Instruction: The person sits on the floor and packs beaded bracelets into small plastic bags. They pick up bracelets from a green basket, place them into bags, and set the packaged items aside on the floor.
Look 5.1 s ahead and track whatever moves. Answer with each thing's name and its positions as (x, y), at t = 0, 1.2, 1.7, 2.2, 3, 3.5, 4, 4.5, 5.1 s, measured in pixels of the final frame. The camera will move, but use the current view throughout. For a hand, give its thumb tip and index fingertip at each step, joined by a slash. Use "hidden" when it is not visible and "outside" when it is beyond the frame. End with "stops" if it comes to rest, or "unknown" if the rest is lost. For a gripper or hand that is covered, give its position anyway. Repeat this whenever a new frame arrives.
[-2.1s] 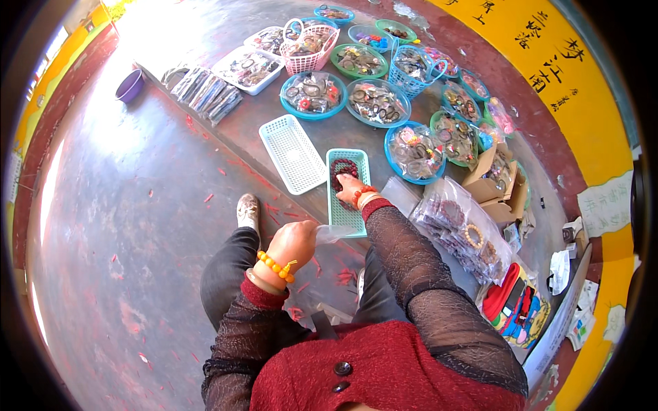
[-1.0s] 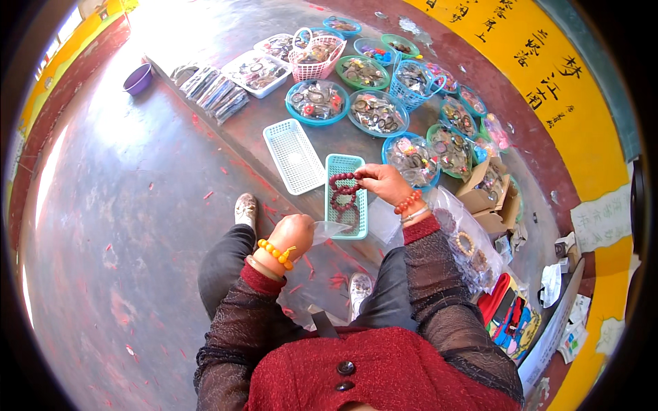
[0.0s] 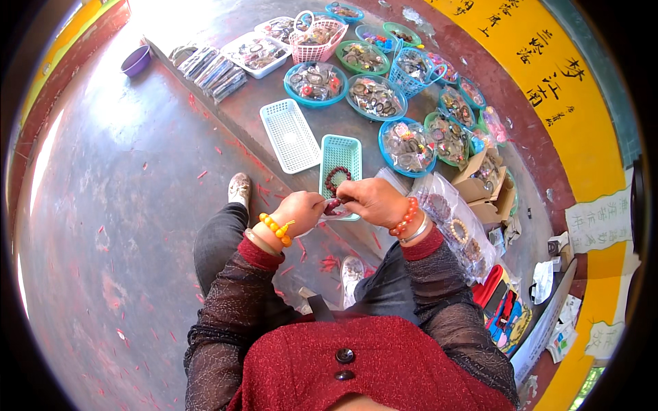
dark red bead bracelet: (333, 207) (327, 218) (334, 196) (338, 197) (478, 249) stops
small clear zip bag: (327, 218) (320, 194) (330, 173) (345, 170) (483, 245) stops
left hand: (323, 204)/(321, 208) (281, 151)/(310, 160) (318, 189)/(323, 188) (323, 186)/(330, 185) (328, 190)/(331, 195) (334, 195)/(335, 201) (302, 163)/(308, 175) (305, 161)/(314, 173) (310, 163)/(318, 176)
right hand: (347, 206)/(342, 196) (336, 212)/(324, 207) (346, 166)/(331, 179) (354, 189)/(350, 181) (486, 245)/(483, 245) (486, 252)/(490, 254) (388, 181)/(386, 179) (377, 205)/(379, 204) (378, 204)/(380, 202)

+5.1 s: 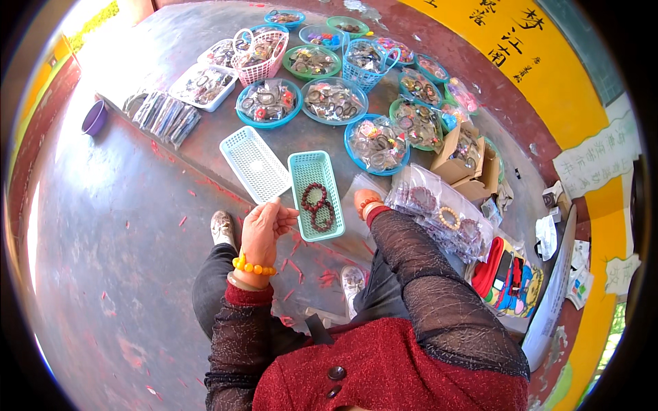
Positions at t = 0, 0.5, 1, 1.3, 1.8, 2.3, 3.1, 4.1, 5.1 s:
small clear zip bag: (360, 192) (353, 200) (356, 202) (358, 199) (326, 198) (308, 256) (307, 250) (293, 243) (276, 227)
left hand: (273, 199)/(286, 210) (275, 206)/(286, 218) (291, 208)/(300, 221) (290, 208)/(298, 221) (305, 222)/(298, 195) (296, 250)/(294, 248) (299, 240)/(294, 239) (282, 232)/(281, 228) (260, 227)/(260, 225)
right hand: (360, 208)/(361, 206) (366, 210)/(368, 215) (373, 201)/(375, 200) (378, 186)/(379, 190) (335, 217)/(335, 215) (324, 250)/(324, 247) (317, 248)/(309, 234) (314, 248)/(311, 242) (306, 201)/(304, 201)

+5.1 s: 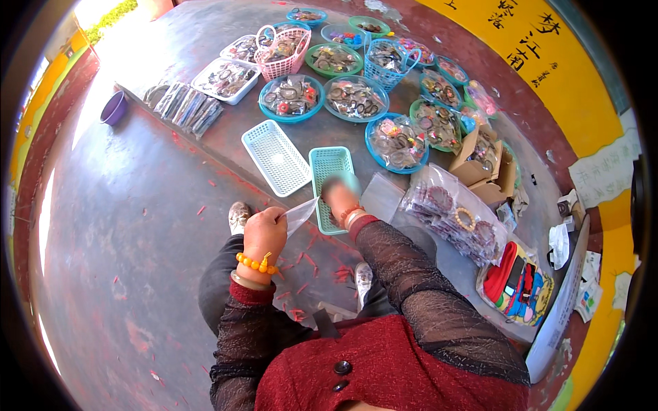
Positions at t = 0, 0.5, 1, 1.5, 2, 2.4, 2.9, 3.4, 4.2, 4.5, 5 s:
dark red bead bracelet: (333, 187) (347, 164) (336, 210) (333, 208) (328, 226) (320, 226) (310, 226) (319, 205) (405, 201) (498, 212) (513, 232)
small clear zip bag: (299, 216) (315, 223) (324, 237) (324, 234) (324, 235) (321, 228) (318, 216) (316, 189) (398, 192) (496, 206) (511, 228)
left hand: (283, 214)/(284, 213) (300, 215)/(300, 217) (318, 218)/(315, 218) (315, 217)/(314, 215) (317, 217)/(316, 220) (316, 216)/(315, 220) (303, 206)/(313, 210) (287, 190)/(306, 186) (307, 198)/(317, 202) (310, 202)/(316, 205) (310, 204)/(314, 208)
right hand: (330, 195)/(327, 195) (357, 174)/(351, 162) (352, 203)/(341, 191) (354, 203)/(342, 192) (340, 220)/(334, 217) (331, 223)/(328, 220) (350, 215)/(335, 185) (339, 200)/(325, 193) (413, 194)/(403, 187) (504, 207)/(500, 206) (522, 232)/(519, 232)

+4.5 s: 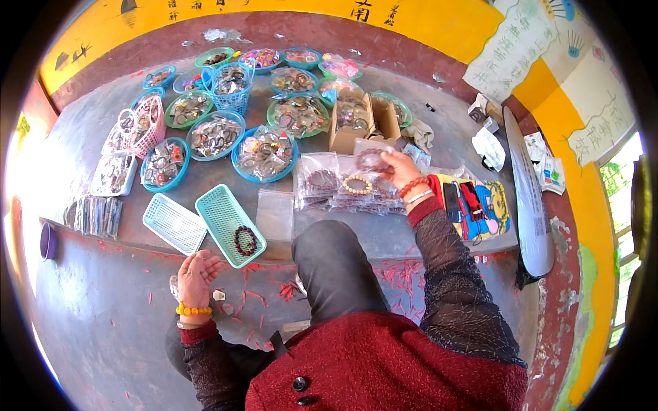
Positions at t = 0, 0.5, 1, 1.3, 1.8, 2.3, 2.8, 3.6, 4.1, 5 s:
dark red bead bracelet: (374, 161) (415, 167) (411, 192) stops
small clear zip bag: (373, 157) (414, 164) (409, 187) stops
small clear zip bag: hidden hidden hidden hidden hidden (277, 213) (282, 205) (284, 210) (282, 199) (214, 258)
left hand: (197, 254)/(206, 252) (202, 254)/(210, 255) (214, 254)/(219, 256) (218, 255)/(222, 256) (219, 254)/(224, 255) (209, 257)/(216, 258) (207, 260)/(214, 261) (209, 260)/(215, 260) (210, 259)/(216, 259) (201, 259)/(205, 253)
right hand: (384, 152)/(381, 154) (427, 161)/(425, 162) (420, 188)/(419, 188) (414, 189)/(412, 188) (403, 184)/(403, 185) (284, 238)/(285, 223) (289, 221)/(293, 221) (294, 218)/(295, 217) (292, 204)/(294, 204) (254, 300)/(249, 293)

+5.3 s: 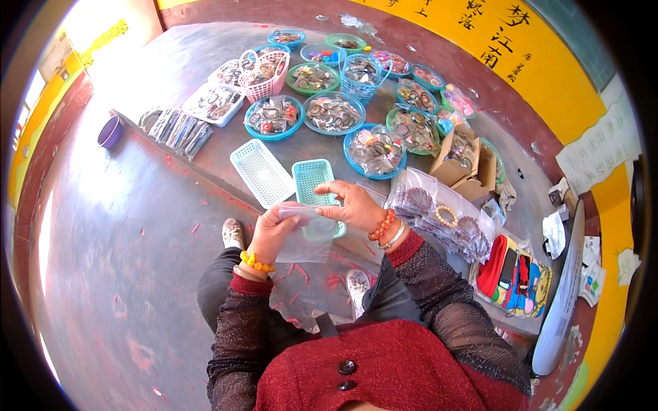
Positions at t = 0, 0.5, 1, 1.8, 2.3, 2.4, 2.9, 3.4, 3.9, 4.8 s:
dark red bead bracelet: (326, 219) (326, 219) (326, 219) (326, 219) (326, 219) (326, 219) (326, 219) (325, 220) (324, 221) (317, 187)
small clear zip bag: (304, 231) (306, 232) (306, 239) (308, 241) (302, 234) (304, 231) (288, 221) (283, 222) (290, 222) (296, 227)
left hand: (297, 218)/(302, 207) (302, 220)/(301, 213) (306, 227)/(304, 225) (309, 232)/(307, 224) (286, 235)/(293, 224) (287, 236)/(294, 223) (270, 216)/(271, 214) (268, 218)/(267, 219) (274, 219)/(274, 221) (282, 223)/(281, 226)
right hand: (320, 209)/(319, 194) (318, 217)/(318, 216) (314, 223)/(313, 222) (318, 231)/(322, 228) (305, 229)/(310, 222) (309, 222)/(315, 216) (331, 183)/(333, 184) (318, 204)/(317, 212) (329, 211)/(329, 207) (331, 181)/(326, 172)

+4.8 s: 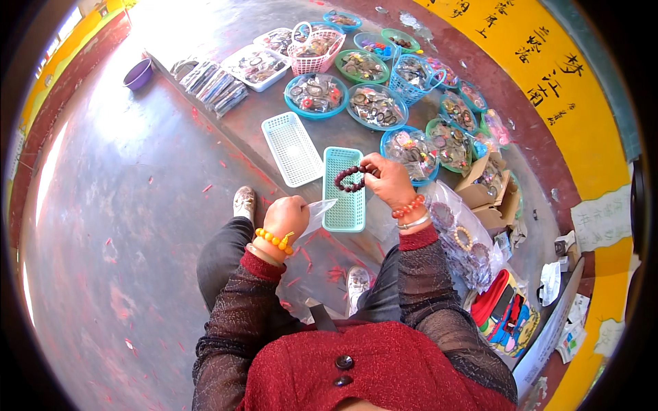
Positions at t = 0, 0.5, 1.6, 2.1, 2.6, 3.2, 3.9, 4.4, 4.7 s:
dark red bead bracelet: (353, 179) (340, 203) (317, 224) (327, 241) (398, 268) (476, 299) (476, 266) stops
small clear zip bag: (318, 214) (326, 230) (324, 217) (325, 222) (402, 246) (480, 290) (479, 261) stops
left hand: (304, 206)/(302, 209) (317, 212)/(317, 214) (316, 209)/(317, 209) (297, 193)/(306, 191) (388, 252)/(398, 251) (438, 277)/(440, 272) (412, 302)/(423, 290) stops
right hand: (367, 176)/(363, 166) (360, 200)/(352, 190) (333, 202)/(332, 192) (337, 227)/(331, 225) (423, 246)/(412, 241) (480, 298)/(481, 284) (478, 271)/(489, 266) (466, 299)/(471, 295) (444, 299)/(454, 296)

